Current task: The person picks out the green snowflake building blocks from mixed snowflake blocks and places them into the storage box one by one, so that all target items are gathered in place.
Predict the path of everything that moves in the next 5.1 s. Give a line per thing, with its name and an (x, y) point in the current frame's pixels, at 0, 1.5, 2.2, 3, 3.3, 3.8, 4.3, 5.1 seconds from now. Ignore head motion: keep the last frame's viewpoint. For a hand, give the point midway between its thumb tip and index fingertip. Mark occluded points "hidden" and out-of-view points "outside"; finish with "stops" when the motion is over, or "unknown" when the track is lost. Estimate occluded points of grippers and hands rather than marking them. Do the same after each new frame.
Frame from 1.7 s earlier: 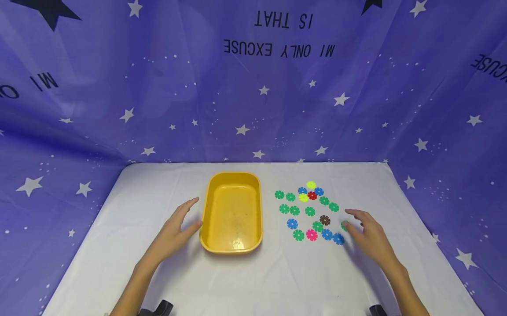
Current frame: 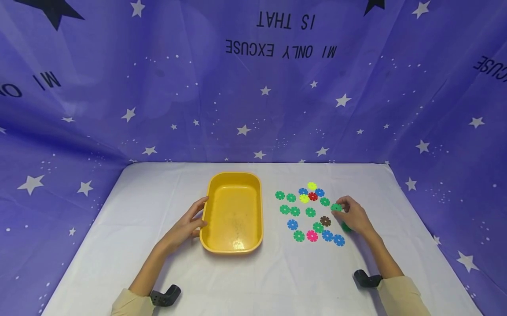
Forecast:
green snowflake block: (337, 207) (232, 223) (217, 236) stops
right hand: (335, 208) (231, 222) (219, 235) (217, 230) (224, 222) (297, 210) (346, 225) (348, 230)

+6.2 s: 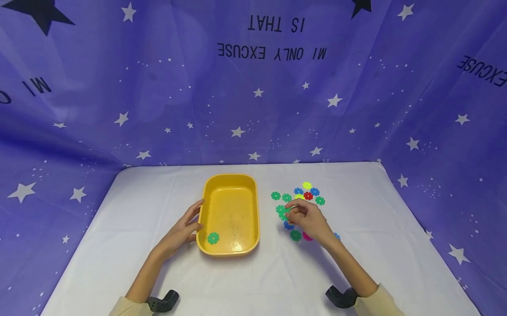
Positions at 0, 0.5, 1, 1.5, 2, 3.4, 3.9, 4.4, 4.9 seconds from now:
green snowflake block: (284, 214) (239, 217) (220, 219) (217, 224) (216, 226) stops
right hand: (285, 213) (239, 217) (219, 218) (216, 222) (215, 226) (240, 208) (305, 200) (320, 200) (320, 202)

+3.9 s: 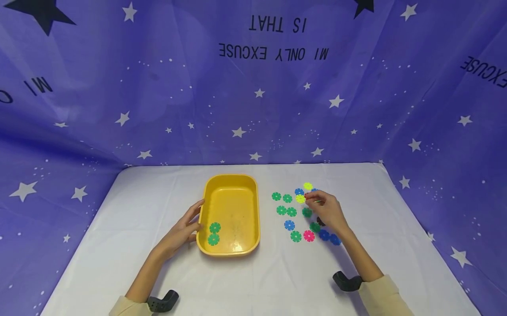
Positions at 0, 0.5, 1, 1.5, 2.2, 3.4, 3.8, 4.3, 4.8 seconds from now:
green snowflake block: (321, 201) (321, 201) (322, 201) (319, 201) (275, 199) (220, 212) (219, 215) stops
right hand: (305, 201) (321, 201) (321, 203) (317, 200) (274, 197) (218, 211) (217, 215) stops

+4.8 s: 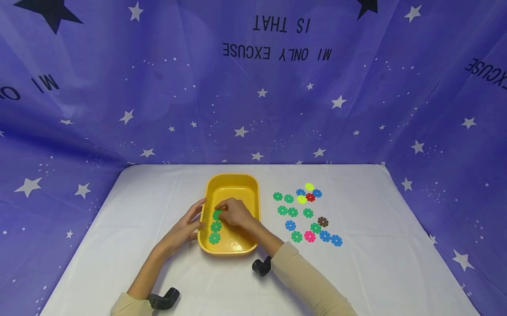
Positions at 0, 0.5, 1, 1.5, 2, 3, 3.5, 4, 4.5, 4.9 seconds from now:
green snowflake block: (308, 212) (308, 212) (308, 212) (308, 212) (308, 212) (309, 212) (290, 203) (255, 200) (231, 204) (221, 206)
right hand: (215, 213) (217, 211) (258, 201) (309, 208) (309, 211) (307, 212) (286, 202) (253, 199) (229, 202) (221, 205)

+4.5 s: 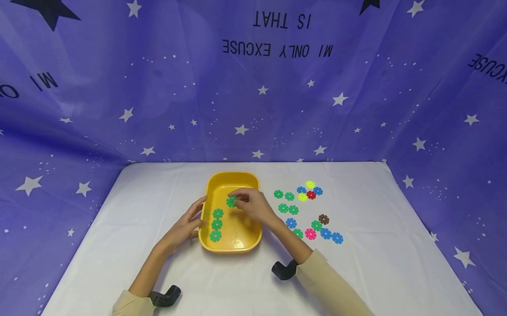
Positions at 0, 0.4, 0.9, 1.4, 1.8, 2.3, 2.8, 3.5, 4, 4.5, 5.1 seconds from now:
green snowflake block: (231, 202) (222, 205) stops
right hand: (230, 200) (222, 203) (221, 200) (219, 200) (218, 200) (218, 200) (223, 197) (279, 199) (319, 219) (319, 224) (317, 226)

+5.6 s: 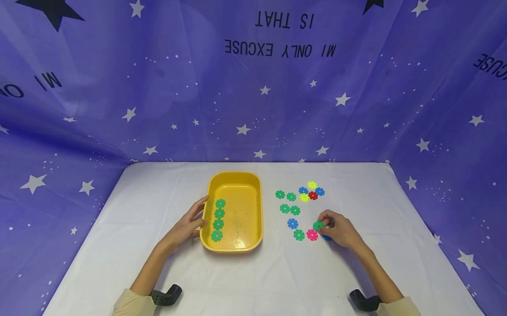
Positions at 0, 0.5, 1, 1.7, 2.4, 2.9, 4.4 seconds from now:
green snowflake block: (318, 226) (307, 212) (271, 200) (237, 196) (229, 189) (227, 189) (223, 193)
right hand: (318, 227) (307, 212) (269, 198) (236, 194) (227, 188) (224, 188) (221, 191)

